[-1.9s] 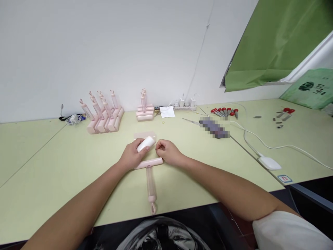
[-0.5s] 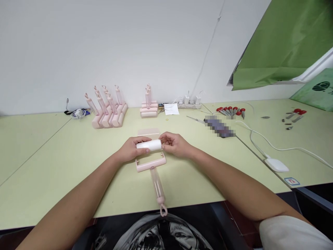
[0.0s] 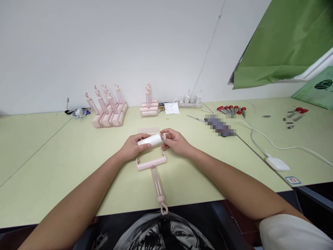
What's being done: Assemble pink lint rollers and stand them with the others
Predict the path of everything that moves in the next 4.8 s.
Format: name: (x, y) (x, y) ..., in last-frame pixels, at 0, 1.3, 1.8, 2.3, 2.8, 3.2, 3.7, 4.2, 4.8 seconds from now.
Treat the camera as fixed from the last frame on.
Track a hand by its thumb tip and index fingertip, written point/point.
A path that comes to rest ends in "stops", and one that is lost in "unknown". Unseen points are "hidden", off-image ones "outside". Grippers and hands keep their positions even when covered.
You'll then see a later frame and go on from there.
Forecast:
white adhesive roll: (150, 141) (153, 142) (175, 123) (175, 125) (179, 124) (182, 124) stops
pink roller head frame: (152, 163) (152, 163) (152, 163) (152, 163) (152, 163) (152, 163) (152, 163) (156, 162) (152, 147)
clear handle tube: (158, 182) (158, 182) (158, 182) (158, 182) (158, 182) (158, 182) (158, 182) (158, 182) (161, 149)
round pink end cap: (163, 138) hidden (170, 140) stops
round pink end cap: hidden hidden (137, 139) (141, 136) (156, 133) (151, 140) (164, 142) (166, 142) hidden
left hand: (151, 145)/(151, 138) (153, 141)/(155, 136) (143, 134)/(141, 135) (144, 135)/(138, 136) (159, 131)/(152, 136) (151, 143)/(152, 138) (160, 145)/(163, 144) (159, 164)/(150, 166) (155, 139)/(155, 140)
right hand: (163, 142)/(160, 134) (160, 141)/(160, 141) (177, 123)/(179, 117) (176, 124)/(175, 117) (178, 128)/(179, 115) (184, 124)/(182, 115) (171, 143)/(164, 145) (168, 138)/(165, 138) (164, 157)/(165, 155)

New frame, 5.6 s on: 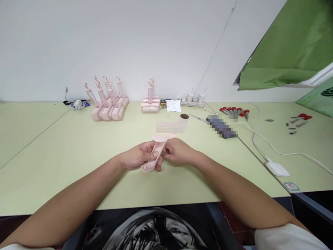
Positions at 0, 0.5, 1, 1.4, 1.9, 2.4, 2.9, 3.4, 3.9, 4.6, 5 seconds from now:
pink roller head frame: (155, 154) (151, 144) (160, 138) (165, 138) (161, 136) (167, 134) stops
clear handle tube: (165, 151) (167, 140) (173, 132) (177, 126) (167, 140) (161, 155) (161, 157) (161, 154) (162, 147) (156, 136) (154, 141)
left hand: (161, 155)/(162, 154) (159, 143)/(158, 145) (158, 142)/(158, 133) (160, 145)/(160, 137) (156, 138)/(155, 133) (158, 141)/(160, 133) (155, 141)/(160, 135) (153, 139)/(160, 134) (155, 136)/(159, 134) (148, 133)/(148, 132) (157, 145)/(155, 140)
right hand: (166, 154)/(165, 156) (171, 141)/(172, 143) (171, 138)/(171, 138) (179, 131)/(178, 132) (170, 139)/(168, 139) (168, 156)/(160, 150) (164, 157)/(157, 148) (164, 155)/(159, 149) (165, 148)/(161, 141) (163, 144)/(163, 142) (157, 144)/(162, 147)

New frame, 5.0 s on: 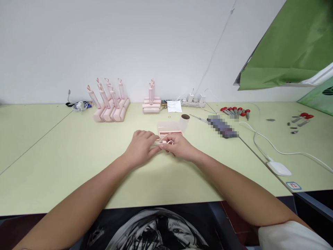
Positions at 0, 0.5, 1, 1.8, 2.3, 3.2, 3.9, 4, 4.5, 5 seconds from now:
clear handle tube: (156, 142) (155, 146) (155, 148) (154, 150) (154, 151) (149, 139) (151, 141) (151, 142) stops
pink heart-loop handle cap: (167, 142) (164, 142) (163, 144) (164, 147) (163, 148) (175, 134) (170, 140) (170, 140) (175, 137) (173, 143)
left hand: (159, 145)/(157, 140) (161, 148)/(159, 146) (161, 149)/(159, 149) (163, 153)/(162, 152) (164, 153)/(165, 152) (153, 143)/(155, 136) (150, 143)/(154, 138) stops
right hand: (159, 145)/(164, 147) (159, 141)/(169, 151) (160, 144)/(170, 154) (159, 148)/(170, 157) (160, 148)/(171, 159) (173, 132)/(186, 137) (169, 140)/(179, 145) (169, 141)/(179, 146) (176, 136)/(186, 139) (173, 146)/(182, 147)

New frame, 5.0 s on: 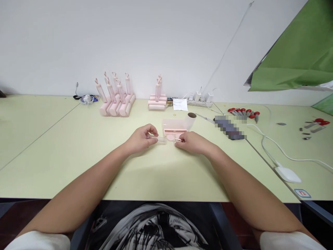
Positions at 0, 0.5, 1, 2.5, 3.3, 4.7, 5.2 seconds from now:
clear handle tube: (158, 140) (164, 136) (189, 124) (193, 128) stops
pink roller frame with handle: (123, 104) (123, 104) (123, 104) (123, 104) (121, 103) (137, 114) (158, 130)
translucent pink roller cover: (124, 111) (124, 111) (124, 111) (124, 111) (124, 111) (126, 111) (163, 140)
left hand: (157, 141)/(156, 136) (163, 139)/(159, 130) (166, 147)/(168, 140) (157, 136)/(156, 138) (123, 97)/(113, 91) (140, 115)/(138, 114) (154, 123)/(152, 124)
right hand: (177, 145)/(186, 146) (168, 141)/(170, 137) (187, 128)/(190, 124) (191, 133)/(200, 134) (172, 161)/(180, 161) (169, 159)/(175, 159) (161, 142)/(157, 139)

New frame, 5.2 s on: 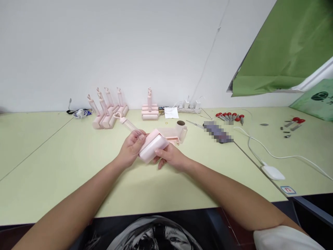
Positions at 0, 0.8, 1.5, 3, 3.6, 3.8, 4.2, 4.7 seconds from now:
pink roller frame with handle: (147, 140) (107, 125) (120, 131) (152, 150) (156, 167) stops
white adhesive roll: (155, 149) (120, 125) (138, 133) (163, 150) (160, 155) stops
translucent pink roller cover: (155, 149) (145, 119) hidden (142, 134) stops
left hand: (145, 134)/(144, 134) (104, 120)/(107, 118) (123, 123)/(127, 127) (154, 153)/(153, 154) (154, 156)/(149, 152) (153, 160)/(148, 153) (153, 160)/(147, 154) (152, 158)/(144, 153)
right hand: (153, 151)/(150, 148) (144, 125)/(149, 114) (141, 140)/(136, 128) (156, 151)/(157, 144) (153, 161)/(152, 158) stops

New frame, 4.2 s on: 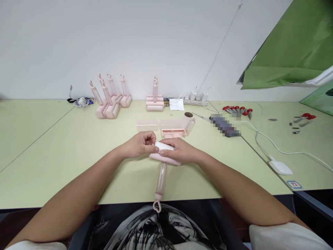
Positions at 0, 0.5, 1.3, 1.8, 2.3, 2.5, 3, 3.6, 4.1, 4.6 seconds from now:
pink roller frame with handle: (164, 159) (164, 158) (156, 155) (152, 160) stops
white adhesive roll: (165, 147) (164, 147) (165, 141) (173, 134) (165, 144) (165, 144) (165, 145) (165, 144) (169, 135) (165, 137)
round pink end cap: hidden hidden hidden (167, 124) (156, 142) (156, 143) (156, 144) (156, 142) (145, 136) (144, 139)
left hand: (159, 151)/(153, 145) (159, 150)/(150, 144) (158, 140)/(151, 139) (155, 149)/(149, 145) (152, 149)/(151, 145) (156, 147)/(160, 138) (154, 148)/(159, 141) (153, 146)/(159, 139) (145, 141)/(148, 138) (148, 144)/(147, 139)
right hand: (159, 153)/(156, 149) (158, 152)/(156, 150) (158, 142)/(158, 141) (170, 131)/(167, 129) (160, 147)/(159, 143) (160, 149)/(158, 145) (161, 150)/(158, 145) (160, 148)/(158, 144) (164, 137)/(163, 133) (162, 142)/(161, 133)

